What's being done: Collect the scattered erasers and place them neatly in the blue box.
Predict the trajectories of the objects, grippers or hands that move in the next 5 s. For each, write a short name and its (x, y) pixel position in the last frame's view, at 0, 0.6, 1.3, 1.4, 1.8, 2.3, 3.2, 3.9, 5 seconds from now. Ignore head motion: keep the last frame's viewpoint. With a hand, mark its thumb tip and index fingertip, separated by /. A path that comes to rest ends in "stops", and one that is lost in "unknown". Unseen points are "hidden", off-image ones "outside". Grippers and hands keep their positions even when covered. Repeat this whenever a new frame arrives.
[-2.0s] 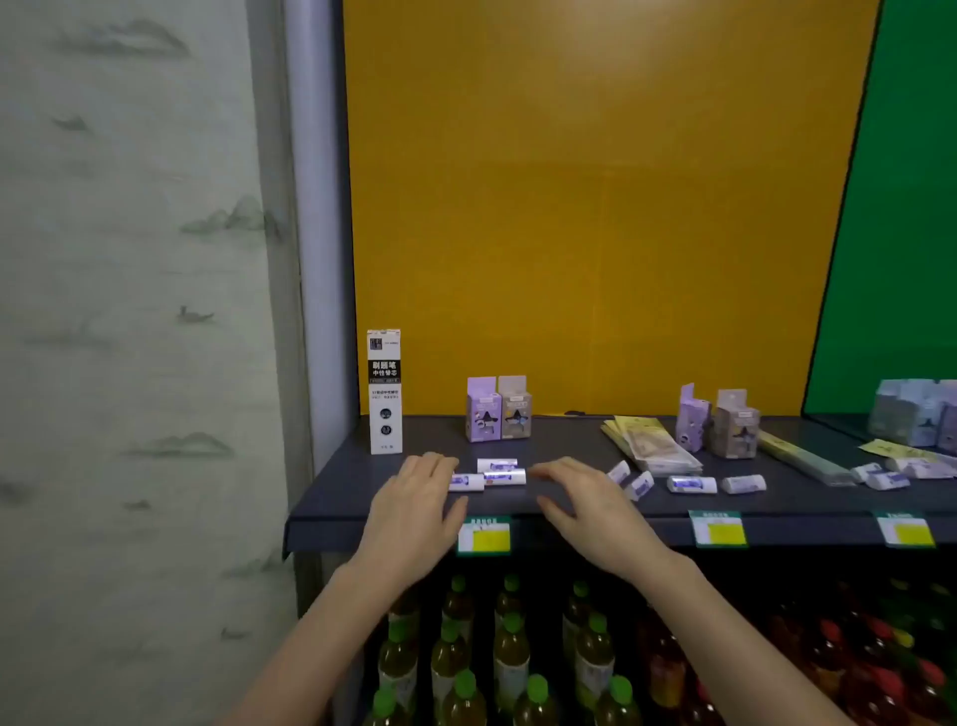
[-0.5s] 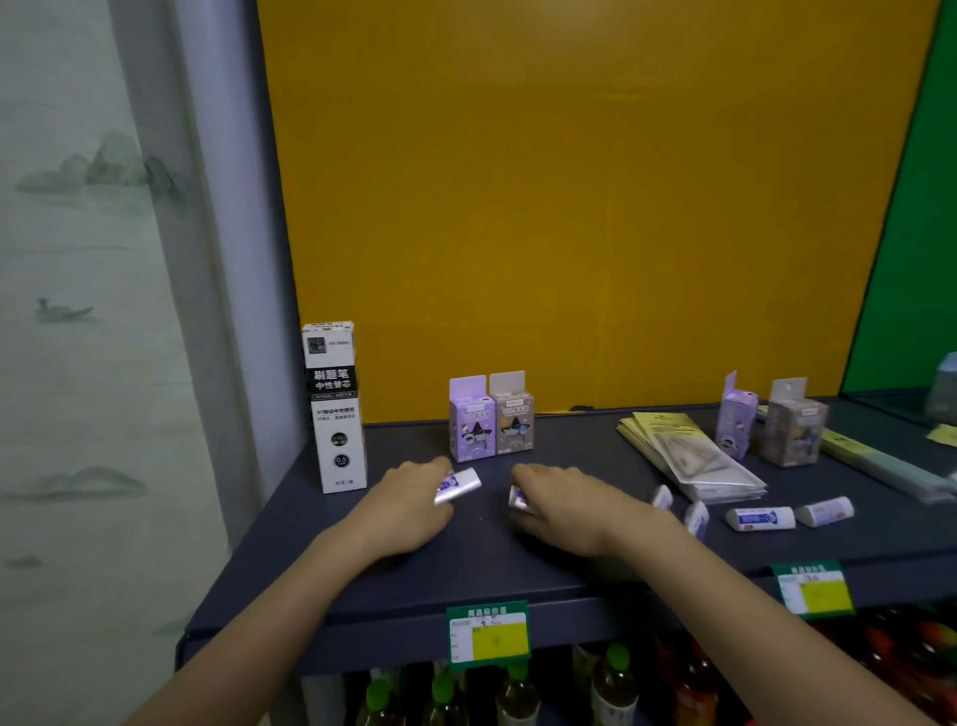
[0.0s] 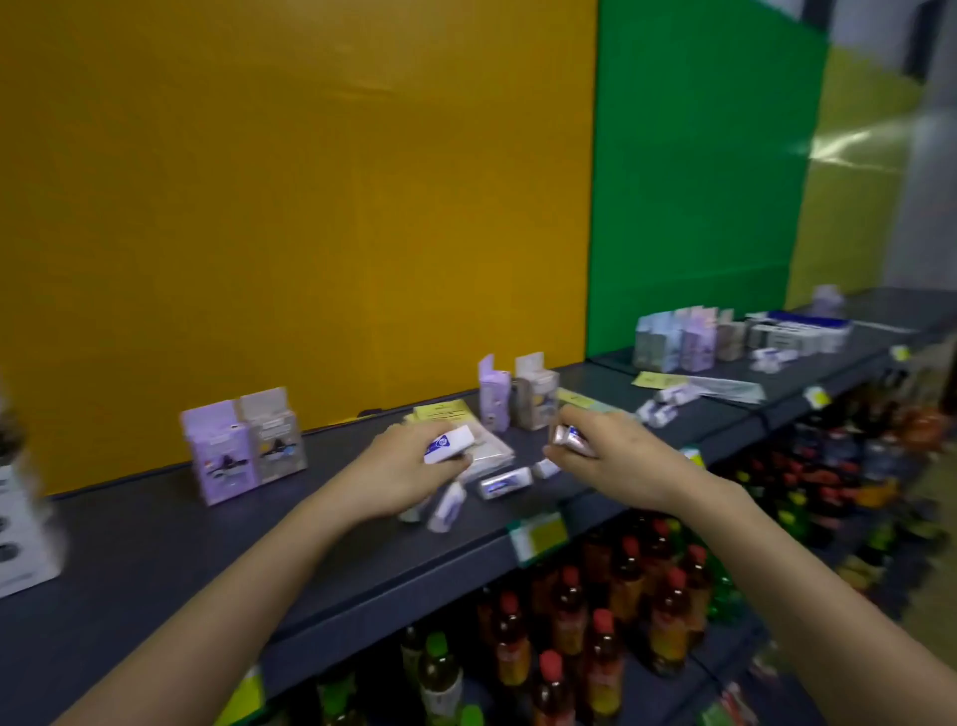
white and blue eraser: (449, 443) (835, 408) (900, 327) (896, 318) (852, 306) (812, 295) (768, 299) stops
white and blue eraser: (573, 440) outside outside outside (919, 318) (834, 302) (769, 312) (767, 304) hidden
white and blue eraser: (570, 433) outside outside outside (918, 316) (832, 303) (769, 315) hidden (758, 316)
left hand: (472, 455)/(463, 468) (859, 418)/(839, 422) (914, 338)/(892, 337) (909, 328)/(890, 328) (869, 309)/(845, 317) (817, 301)/(813, 299) (773, 304)/(767, 301) (773, 300)/(777, 296) (774, 305)/(769, 302)
right hand: (540, 444)/(557, 445) (929, 425)/(930, 420) (956, 340)/(951, 345) (951, 332)/(944, 338) (908, 318)/(896, 322) (828, 304)/(815, 306) (768, 319)/(759, 316) (768, 306)/(767, 305) (762, 319)/(751, 313)

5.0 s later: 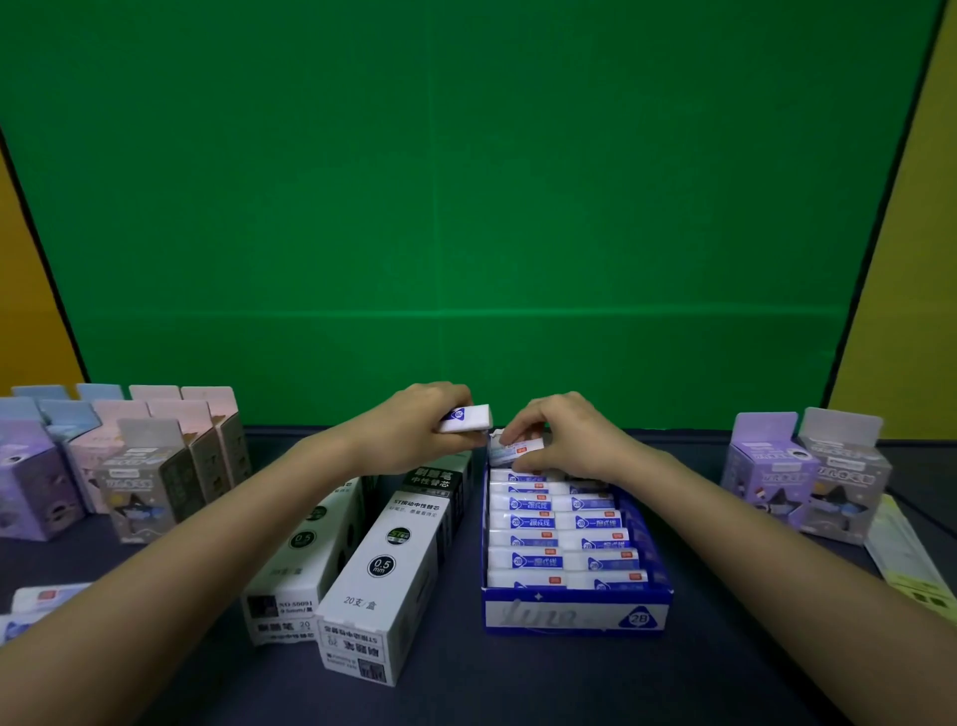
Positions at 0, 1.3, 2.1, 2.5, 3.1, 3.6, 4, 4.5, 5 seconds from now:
white and blue eraser: (465, 418) (477, 424) (509, 418) (530, 443) (527, 470) (534, 473) (530, 471) (531, 472) (537, 472)
white and blue eraser: (517, 449) (521, 447) hidden hidden (564, 458) (564, 458) (564, 458) (564, 458) hidden
left hand: (487, 437)/(461, 427) (503, 442)/(477, 435) (536, 442)/(493, 440) (535, 452)/(509, 445) (528, 465)/(523, 453) (528, 459)/(522, 453) (521, 475)/(523, 454) (522, 475)/(519, 457) (538, 464)/(525, 462)
right hand: (511, 461)/(499, 436) (511, 435)/(500, 422) (583, 429)/(576, 430) (583, 459)/(580, 450) (589, 472)/(579, 458) (582, 465)/(573, 451) (582, 465)/(573, 453) (583, 466)/(575, 452) (593, 462)/(576, 463)

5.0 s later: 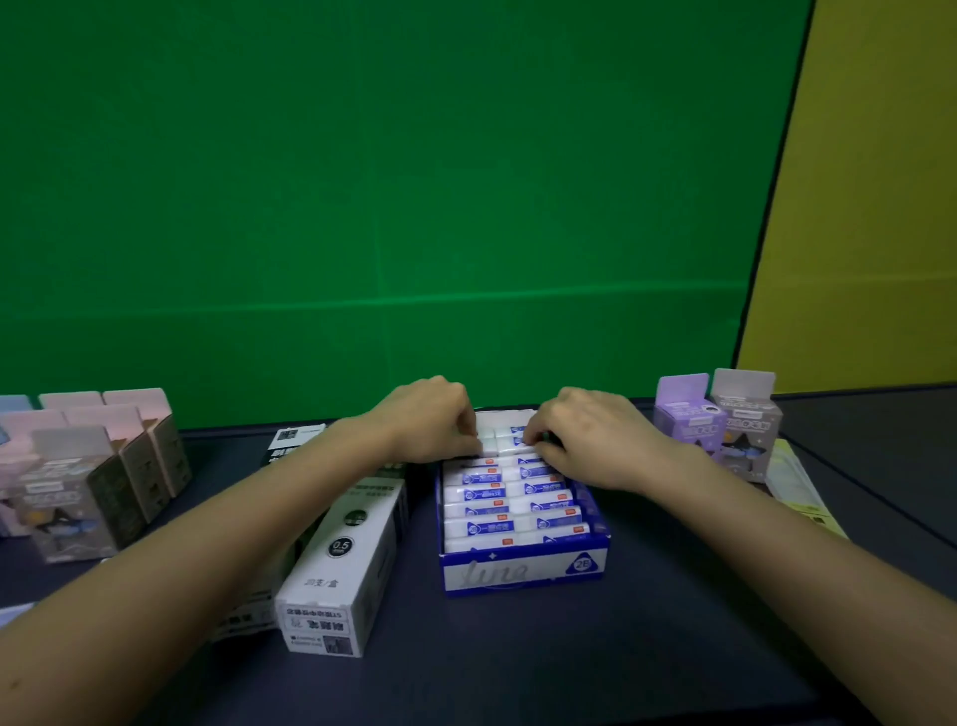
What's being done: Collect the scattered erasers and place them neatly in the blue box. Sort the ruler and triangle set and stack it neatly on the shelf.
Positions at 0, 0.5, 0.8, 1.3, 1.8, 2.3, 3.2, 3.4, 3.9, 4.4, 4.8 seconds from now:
white and blue eraser: (486, 446) (500, 450) (509, 452) (509, 452) (509, 452) (509, 452) (509, 452) (509, 452) hidden hidden hidden
white and blue eraser: (519, 443) (544, 446) (561, 448) (561, 448) (561, 448) (561, 448) (561, 448) (561, 448) hidden hidden hidden
small purple box with star window: (689, 419) (689, 419) (689, 419) (689, 419) (689, 419) (689, 419) (748, 447) (746, 448) (677, 454) outside hidden
small brown box with star window: (746, 427) (746, 427) (746, 427) (746, 427) (746, 427) (746, 427) (727, 381) (725, 382) (631, 343) outside outside
clear ruler in yellow-label sleeve: (800, 495) (800, 495) (800, 495) outside outside outside outside outside outside outside outside
clear ruler in yellow-label sleeve: (804, 495) (804, 495) (804, 495) outside outside outside outside outside outside (561, 711) outside
left hand: (486, 439)/(475, 438) (682, 405)/(653, 419) (732, 444)/(702, 454) (729, 485)/(704, 499) (714, 478)/(689, 492) (696, 460)/(627, 381) (768, 471)/(689, 364) (780, 475)/(715, 401) (713, 472)/(639, 379) outside unknown
right hand: (537, 432)/(521, 435) (822, 395)/(792, 404) (850, 479)/(859, 497) (805, 506)/(818, 485) (834, 513)/(888, 505) (839, 461)/(855, 464) (832, 457)/(845, 459) (835, 456)/(834, 457) (802, 422)/(797, 424) (439, 561)/(415, 546) outside

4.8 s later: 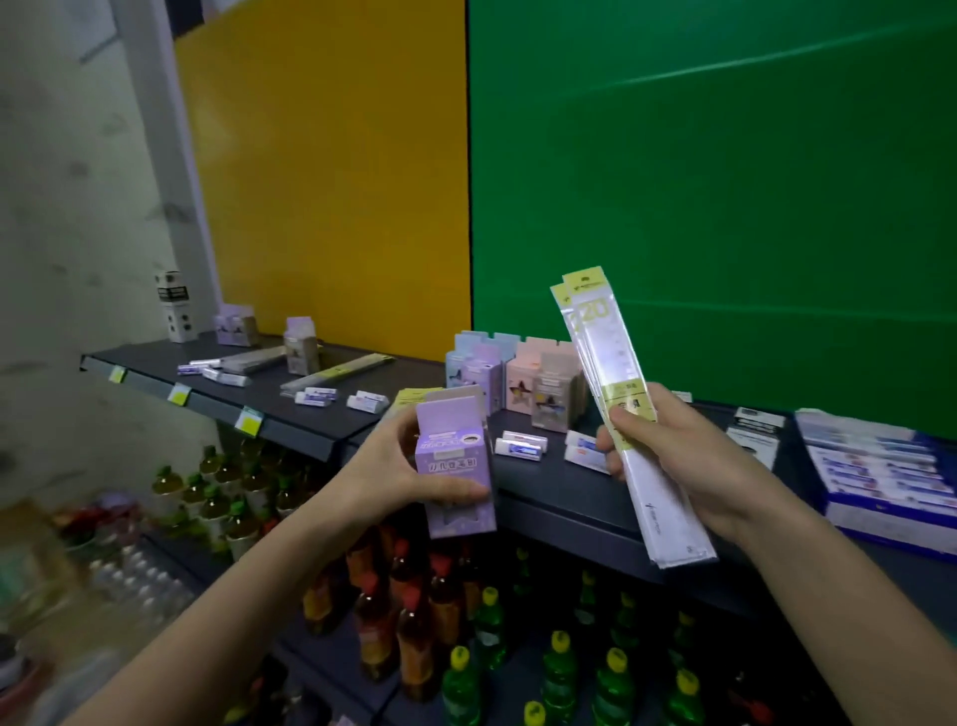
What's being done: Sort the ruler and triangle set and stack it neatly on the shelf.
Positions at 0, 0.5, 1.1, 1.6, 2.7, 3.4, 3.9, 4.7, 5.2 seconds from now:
small purple box with star window: (455, 472) (425, 407) (408, 349) (426, 355) (446, 369) (453, 373) stops
small brown box with star window: (456, 397) (451, 391) (456, 353) (477, 355) (497, 377) (505, 384) stops
clear ruler in yellow-label sleeve: (625, 422) (506, 351) (513, 301) (527, 299) (530, 323) (533, 328) (471, 311) (276, 344) (318, 356)
clear ruler in yellow-label sleeve: (634, 416) (513, 347) (518, 297) (532, 296) (535, 320) (537, 326) (478, 309) (323, 345) (349, 350)
left hand: (486, 503)/(469, 418) (445, 427)/(443, 374) (428, 373)/(437, 349) (434, 372)/(448, 351) (444, 374)/(445, 354) (446, 376)/(450, 355) (409, 334)/(425, 339) (272, 349)/(277, 353) (318, 350)/(305, 364)
right hand: (605, 406)/(591, 394) (473, 355)/(479, 353) (496, 332)/(497, 331) (510, 331)/(515, 330) (516, 351)/(525, 352) (523, 355)/(528, 356) (462, 298)/(458, 300) (307, 326)/(309, 331) (334, 329)/(350, 332)

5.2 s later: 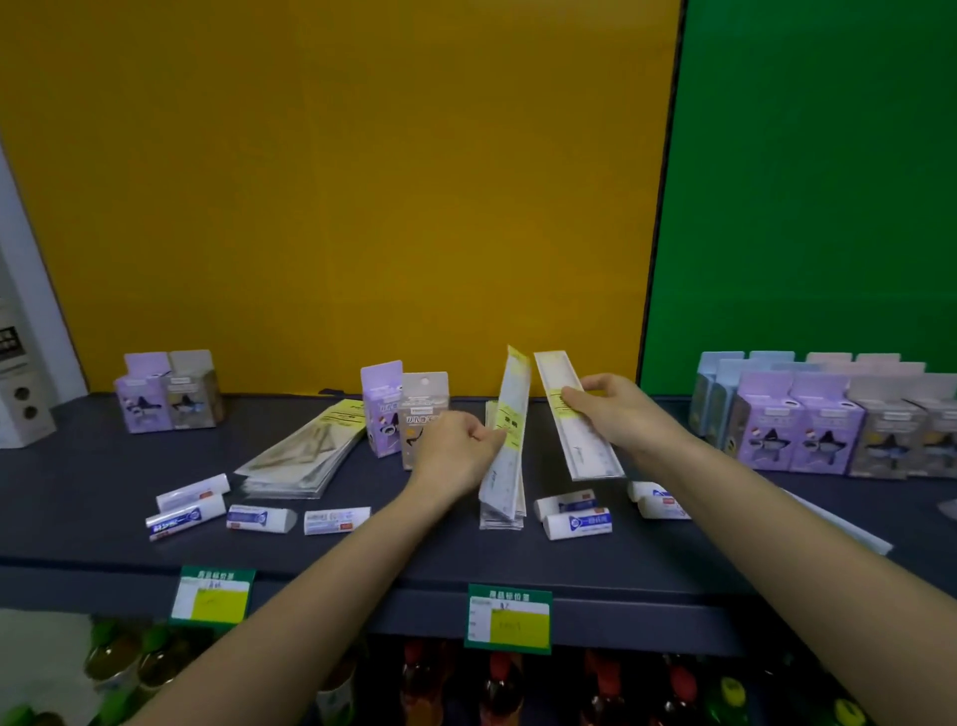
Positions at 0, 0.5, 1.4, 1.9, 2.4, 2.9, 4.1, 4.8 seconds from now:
clear ruler in yellow-label sleeve: (505, 434) (507, 456) stops
clear ruler in yellow-label sleeve: (577, 415) (546, 434) (508, 459) stops
triangle set in yellow-top packet: (830, 522) (830, 522) (830, 522) (830, 522) (830, 522) (759, 510) (440, 469) (280, 426)
triangle set in yellow-top packet: (840, 522) (840, 522) (840, 522) (840, 522) (840, 522) (766, 501) (531, 461) (367, 386)
left hand: (503, 424)/(492, 455) (498, 436)/(474, 466) (495, 466)/(512, 448) (501, 461)/(515, 435) (639, 449)/(651, 463) (698, 463)/(708, 475) (417, 510)/(431, 503) (277, 420)/(268, 443)
right hand: (560, 384)/(564, 383) (529, 406)/(535, 397) (529, 466)/(538, 480) (523, 460)/(514, 465) (748, 501)/(808, 513) (728, 526)/(771, 498) (532, 434)/(521, 436) (379, 374)/(372, 378)

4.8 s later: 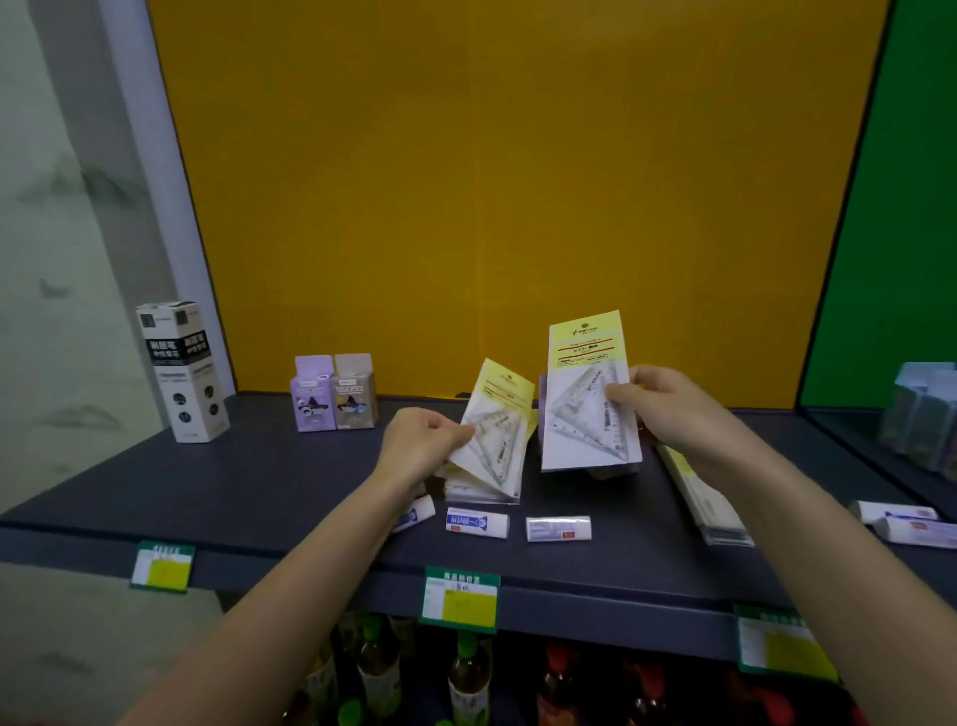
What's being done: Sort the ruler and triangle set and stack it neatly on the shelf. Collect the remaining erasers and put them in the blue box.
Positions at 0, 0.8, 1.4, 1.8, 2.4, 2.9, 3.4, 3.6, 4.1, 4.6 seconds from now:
triangle set in yellow-top packet: (589, 394) (499, 415) (493, 445) (491, 444) (491, 444) (491, 444) (491, 444) (491, 444) (491, 444) hidden
pair of white and blue erasers: (414, 509) (414, 509) (414, 509) (414, 509) (411, 510) (405, 517) (398, 507) (396, 486) (724, 505) outside
pair of white and blue erasers: (517, 525) (517, 525) (517, 525) (517, 525) (472, 506) (457, 511) (481, 495) (534, 501) outside outside
left hand: (475, 424)/(468, 447) (445, 432)/(437, 450) (456, 445)/(426, 470) (432, 438)/(410, 460) (421, 520)/(426, 496) (405, 540)/(396, 509) (403, 528)/(396, 500) (405, 509)/(403, 483) (789, 541)/(711, 506) outside
right hand: (604, 382)/(591, 385) (502, 405)/(515, 397) (527, 452)/(546, 466) (533, 447)/(549, 459) (473, 494)/(478, 483) (447, 526)/(474, 508) (468, 512)/(491, 502) (521, 515)/(549, 511) outside outside

